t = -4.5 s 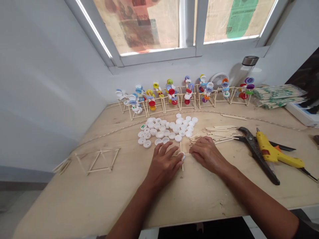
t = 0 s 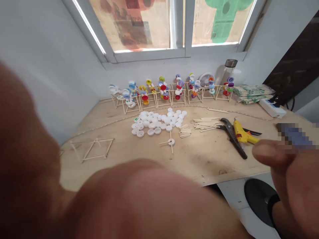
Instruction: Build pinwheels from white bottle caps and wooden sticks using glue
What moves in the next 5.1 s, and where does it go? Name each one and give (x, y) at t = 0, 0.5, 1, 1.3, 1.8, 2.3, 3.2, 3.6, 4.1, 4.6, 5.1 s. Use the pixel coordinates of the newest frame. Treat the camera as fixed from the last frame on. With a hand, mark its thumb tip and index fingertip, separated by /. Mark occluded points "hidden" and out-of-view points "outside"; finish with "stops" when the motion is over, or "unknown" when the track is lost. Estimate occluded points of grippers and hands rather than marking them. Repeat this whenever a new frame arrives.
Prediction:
yellow hot glue gun: (242, 135) (242, 135) (242, 135) (241, 133) (241, 132) (254, 130) (210, 149) (189, 155) (192, 128) (200, 126) (201, 128)
short wooden stick: hidden hidden (127, 145) (156, 149) hidden hidden (163, 150) (171, 156) (175, 138) (167, 121) (165, 124)

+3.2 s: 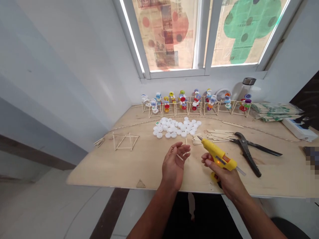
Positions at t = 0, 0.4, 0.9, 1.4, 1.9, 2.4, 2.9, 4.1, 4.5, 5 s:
yellow hot glue gun: (217, 155) (200, 158) (205, 137) (215, 138) (216, 141) (258, 119) (203, 139) (198, 146) stops
short wooden stick: (177, 149) (183, 155) (188, 142) (182, 127) (180, 129) stops
left hand: (178, 147)/(180, 144) (183, 149)/(187, 145) (186, 145)/(190, 143) (181, 130)/(182, 129) (180, 131)/(181, 131) (179, 130)/(179, 131) (178, 132)/(177, 132) stops
right hand: (206, 159)/(206, 156) (189, 161)/(191, 158) (194, 138)/(195, 140) (204, 138)/(206, 139) (211, 137)/(208, 135) (244, 120)/(248, 120) (193, 138)/(195, 140) (191, 143)/(197, 147) stops

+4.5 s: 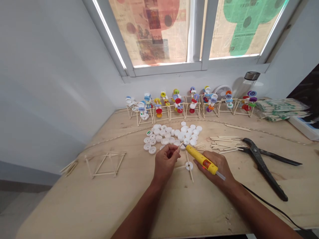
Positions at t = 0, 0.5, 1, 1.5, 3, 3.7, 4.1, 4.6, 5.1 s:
yellow hot glue gun: (202, 159) (202, 159) (202, 159) (203, 159) (202, 160) (203, 160) (230, 150) (278, 159) (275, 162)
short wooden stick: (180, 146) (180, 146) (180, 147) (180, 147) (179, 147) (179, 148) (177, 146) (179, 146) (185, 152)
left hand: (180, 150)/(179, 149) (181, 150)/(179, 149) (181, 151)/(180, 150) (181, 151)/(179, 150) (181, 151)/(179, 150) (180, 150)/(178, 150) (178, 149)/(177, 149) (180, 150)/(178, 149) (185, 158)/(184, 156)
right hand: (196, 162)/(205, 166) (197, 161)/(205, 166) (197, 162)/(206, 167) (198, 160)/(206, 165) (198, 162)/(206, 166) (198, 162)/(206, 166) (219, 153)/(223, 155) (276, 168)/(277, 162) (279, 172)/(274, 161)

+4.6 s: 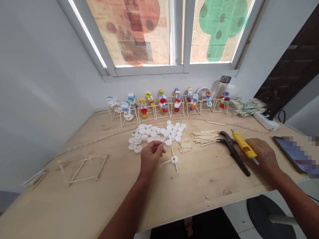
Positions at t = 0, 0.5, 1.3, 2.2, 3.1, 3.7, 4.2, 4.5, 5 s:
yellow hot glue gun: (244, 145) (243, 148) (244, 151) stops
short wooden stick: (164, 141) (169, 146) (181, 168) (178, 156) stops
left hand: (165, 145)/(163, 145) (168, 150)/(168, 149) (184, 174)/(186, 175) (168, 162)/(171, 162) stops
right hand: (242, 152)/(243, 147) (246, 155)/(243, 147) (182, 172)/(180, 172) (182, 157)/(180, 160) stops

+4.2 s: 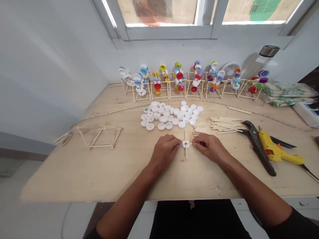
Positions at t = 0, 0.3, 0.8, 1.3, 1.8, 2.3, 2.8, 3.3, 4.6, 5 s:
white bottle cap with stick spokes: (186, 144) (186, 144) (186, 145) (187, 145) (188, 146) (188, 146) (191, 154) (183, 148) stops
short wooden stick: (191, 143) (192, 143) (192, 144) (195, 144) (195, 144) (195, 145) (198, 151) (189, 142) stops
left hand: (179, 144)/(182, 146) (178, 144)/(182, 146) (178, 146)/(182, 146) (187, 160)/(188, 143) (189, 162)/(189, 144) (183, 155)/(185, 139) (178, 154)/(181, 149) (176, 153)/(175, 156) (177, 153)/(177, 153) (174, 152)/(175, 152)
right hand: (195, 144)/(192, 146) (195, 144)/(193, 146) (195, 145)/(193, 146) (201, 140)/(197, 139) (202, 138)/(198, 139) (207, 134)/(203, 134) (208, 134)/(203, 134) (205, 137)/(202, 138) (202, 142)/(204, 143) (206, 139)/(206, 142)

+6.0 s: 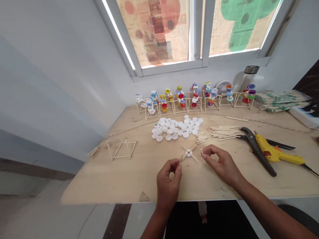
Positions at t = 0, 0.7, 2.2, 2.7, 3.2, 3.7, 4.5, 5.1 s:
yellow hot glue gun: (269, 151) (269, 151) (232, 152) (211, 158) (206, 159) (203, 163) (202, 167) (200, 168)
short wooden stick: (181, 161) (177, 151) (183, 156) (183, 155) (184, 152) stops
left hand: (181, 166)/(181, 163) (176, 155)/(176, 155) (181, 159)/(182, 160) (180, 157)/(181, 159) (181, 155)/(183, 156) stops
right hand: (203, 155)/(202, 157) (215, 151)/(212, 152) (224, 158)/(224, 157) (207, 164)/(206, 163) (201, 163)/(204, 166) (199, 167)/(207, 171) (203, 168)/(206, 171) (202, 170)/(205, 171)

